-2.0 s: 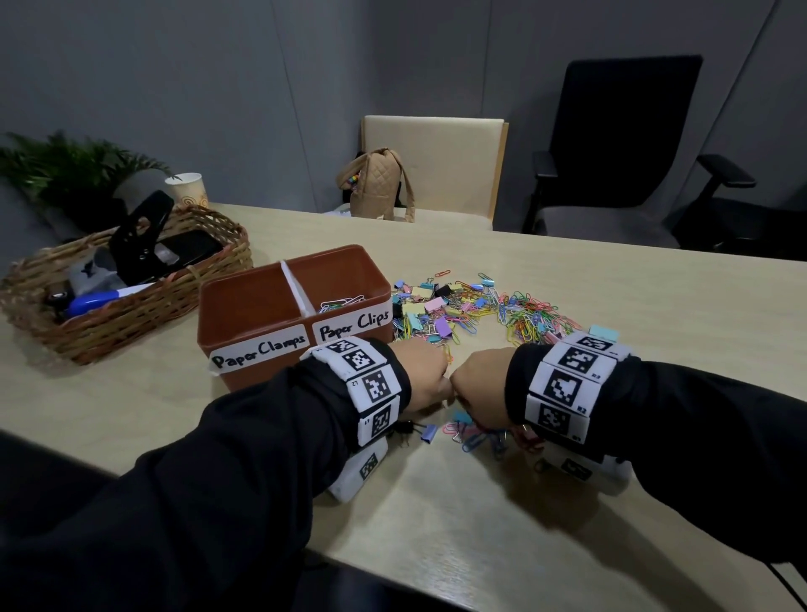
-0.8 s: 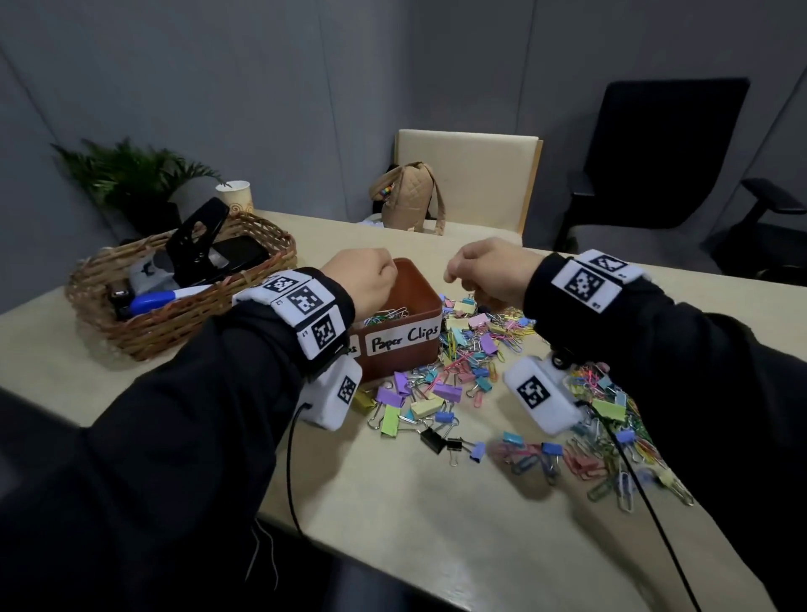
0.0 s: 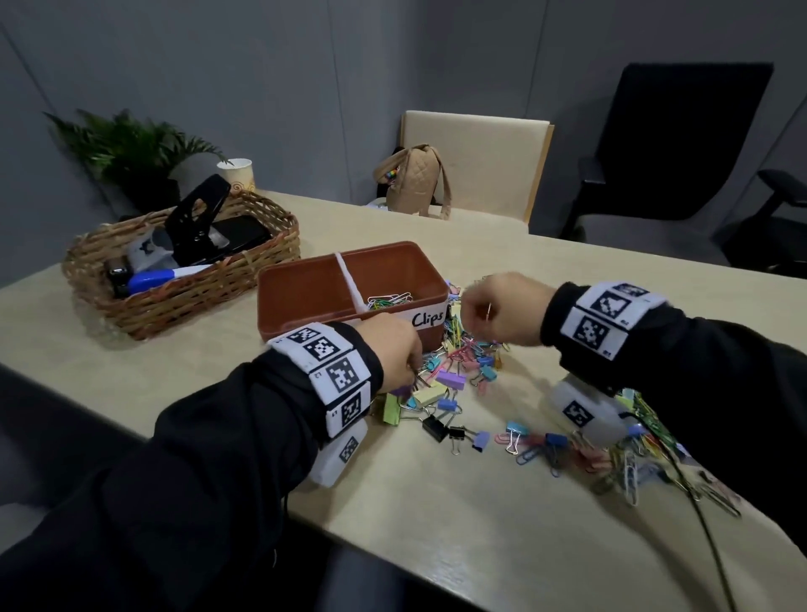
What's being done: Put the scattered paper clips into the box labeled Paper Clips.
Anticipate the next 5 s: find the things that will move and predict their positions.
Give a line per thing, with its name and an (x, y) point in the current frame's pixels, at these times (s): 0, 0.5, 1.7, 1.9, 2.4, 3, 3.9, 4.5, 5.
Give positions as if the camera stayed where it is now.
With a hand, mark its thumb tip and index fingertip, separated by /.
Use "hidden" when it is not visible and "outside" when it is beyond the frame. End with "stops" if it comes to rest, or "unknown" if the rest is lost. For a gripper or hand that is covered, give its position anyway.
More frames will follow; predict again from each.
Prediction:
left hand: (416, 367)/(424, 360) (422, 370)/(413, 374) (432, 343)/(450, 352) (426, 359)/(442, 361) (434, 372)/(465, 365) (463, 384)/(472, 373) (481, 388)/(479, 376) (492, 367)/(473, 375) (490, 364)/(503, 389)
right hand: (483, 321)/(469, 330) (480, 396)/(483, 398) (515, 383)/(512, 385) (529, 346)/(508, 342) (524, 362)/(498, 360) (512, 387)/(526, 383) (525, 386)/(510, 383) (518, 391)/(526, 394) (572, 350)/(557, 371)

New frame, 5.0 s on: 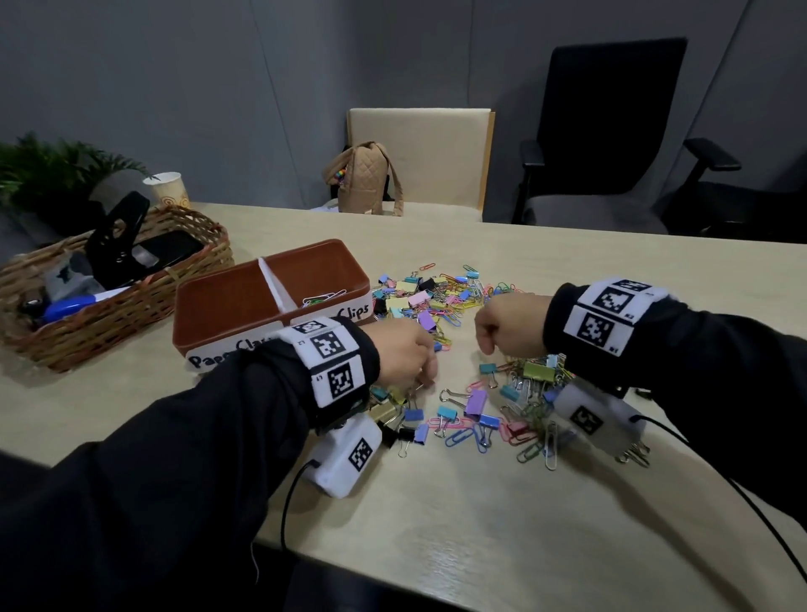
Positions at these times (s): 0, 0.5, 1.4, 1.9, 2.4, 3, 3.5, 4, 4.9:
bunch of pink and blue paper clips: hidden hidden hidden (455, 409) (324, 289) (310, 299) (310, 299) hidden hidden
left hand: (416, 353)/(432, 375) (465, 386)/(441, 383) (457, 416)/(446, 406) (455, 419)/(435, 412) (345, 266)/(334, 280) (307, 257)/(320, 265) (338, 276)/(336, 282) (387, 331)/(404, 319) (395, 346)/(400, 339)
right hand: (493, 329)/(482, 351) (498, 340)/(482, 364) (476, 379)/(482, 377) (495, 319)/(470, 318) (422, 293)/(447, 305) (360, 250)/(334, 249) (381, 248)/(373, 227) (433, 358)/(430, 332) (454, 375)/(431, 350)

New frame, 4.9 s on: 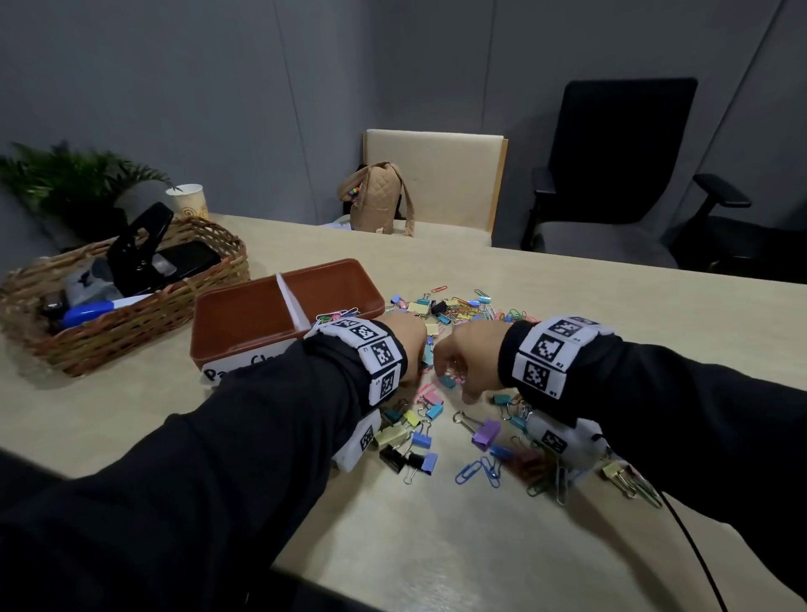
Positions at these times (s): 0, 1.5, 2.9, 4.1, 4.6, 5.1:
left hand: (406, 368)/(411, 361) (416, 353)/(427, 344) (420, 379)/(402, 376) (389, 357)/(387, 364) unknown
right hand: (464, 401)/(442, 374) (465, 375)/(471, 376) (472, 380)/(475, 375) (430, 383)/(446, 382) (458, 386)/(475, 388) (514, 341)/(538, 356)

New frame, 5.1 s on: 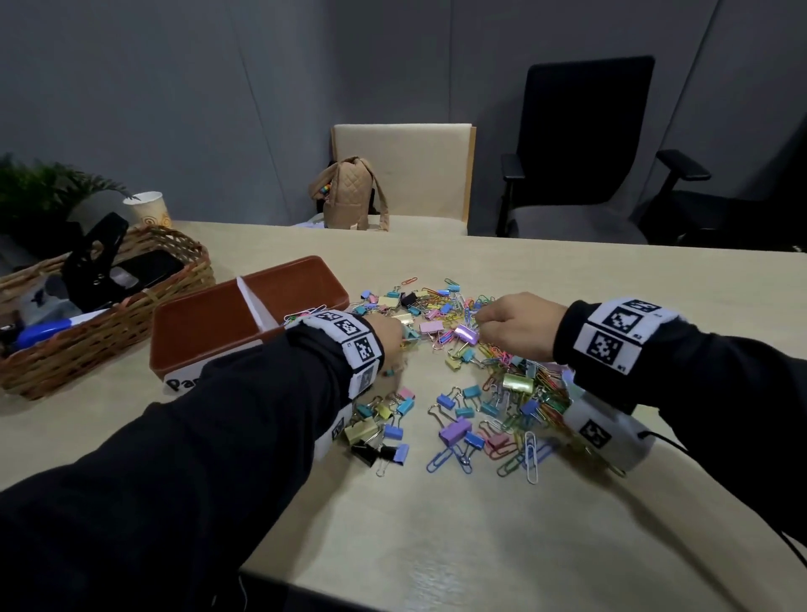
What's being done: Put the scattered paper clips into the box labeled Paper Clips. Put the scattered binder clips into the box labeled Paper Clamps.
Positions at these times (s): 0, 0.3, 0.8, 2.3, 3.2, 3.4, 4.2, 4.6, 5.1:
handful of multicolored paper clips: hidden hidden hidden hidden hidden (531, 391) (532, 376) (530, 361) (552, 377)
left hand: (384, 348)/(379, 343) (383, 305)/(382, 326) (296, 267)/(287, 284) (465, 426)/(459, 409) (453, 410)/(456, 407) (463, 463)/(445, 435) (453, 430)/(467, 418) (448, 400)/(474, 418) (474, 450)/(483, 425)
right hand: (479, 327)/(501, 339) (464, 309)/(481, 328) (395, 281)/(366, 283) (542, 406)/(509, 419) (549, 380)/(509, 385) (523, 411)/(511, 403) (520, 401)/(530, 385) (540, 361)/(514, 369) (539, 412)/(542, 412)

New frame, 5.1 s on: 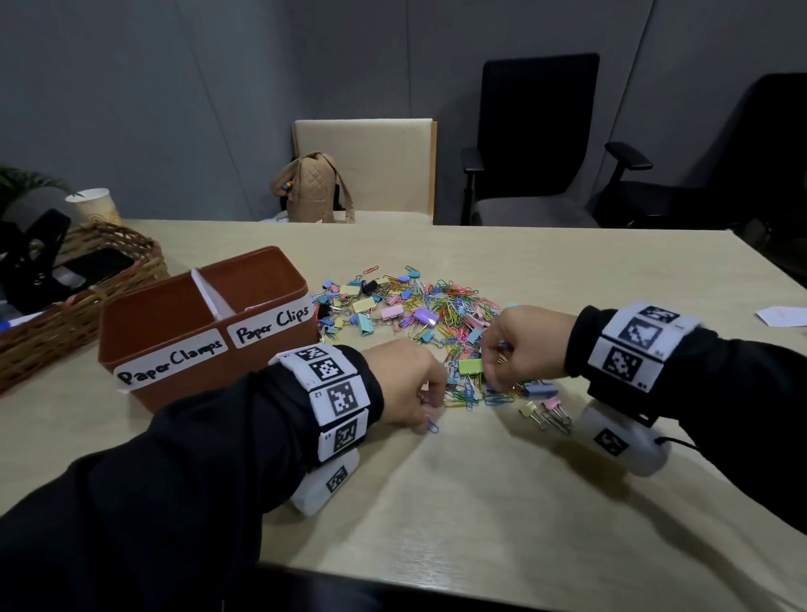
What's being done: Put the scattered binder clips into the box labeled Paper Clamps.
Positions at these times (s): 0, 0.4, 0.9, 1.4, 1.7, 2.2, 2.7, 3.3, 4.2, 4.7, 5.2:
handful of multicolored paper clips: (502, 348) (489, 381) (508, 341) hidden hidden hidden (536, 326) (536, 324) hidden hidden hidden
left hand: (432, 422)/(441, 399) (432, 413)/(425, 410) (433, 361)/(427, 379) (433, 411)/(425, 405) (433, 418)/(419, 410) (410, 355)/(395, 368) (443, 381)/(440, 388) (437, 376)/(436, 379) (446, 382)/(439, 377) (434, 393)/(414, 384) (277, 243)/(264, 268)
right hand: (491, 382)/(493, 381) (494, 393)/(501, 399) (490, 336)/(486, 335) (493, 350)/(490, 360) (445, 346)/(499, 354) (453, 394)/(469, 393) (516, 318)/(533, 319) (515, 309)/(528, 317) (464, 326)/(472, 348) (459, 399)/(471, 397) (427, 387)/(444, 391)

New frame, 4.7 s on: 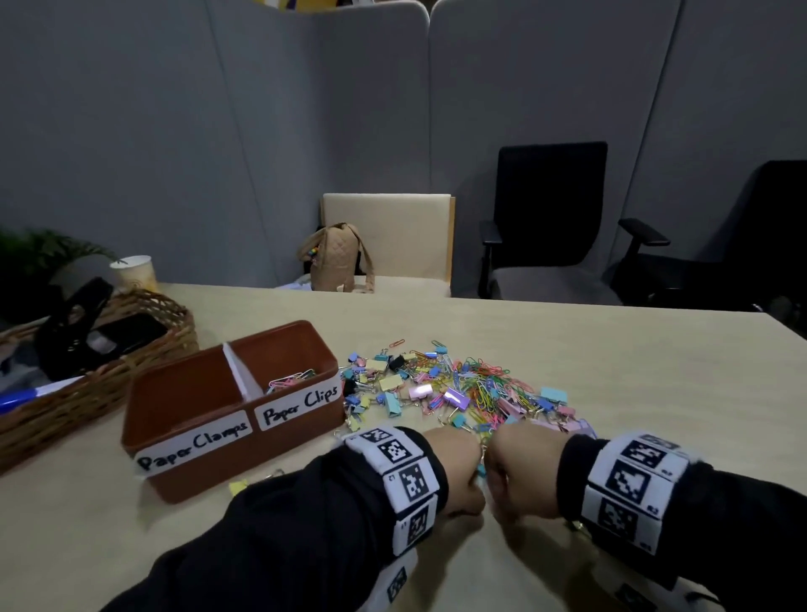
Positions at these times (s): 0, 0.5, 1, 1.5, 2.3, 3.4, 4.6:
shiny green binder clip: (507, 456) (507, 456) (507, 456) (507, 456) (507, 456) (454, 437) hidden
handful of multicolored paper clips: hidden hidden (367, 341) (286, 378) (286, 378) hidden hidden
left hand: (470, 490)/(450, 480) (313, 320)/(298, 347) (284, 328)/(287, 346) (273, 414)/(269, 444) (460, 441)/(461, 443) (451, 443)/(441, 433) (523, 482)/(487, 444)
right hand: (499, 498)/(512, 496) (465, 485)/(485, 492) (354, 333)/(359, 326) (274, 328)/(272, 327) (556, 422)/(541, 427) (601, 500)/(573, 471) (519, 452)/(560, 445)

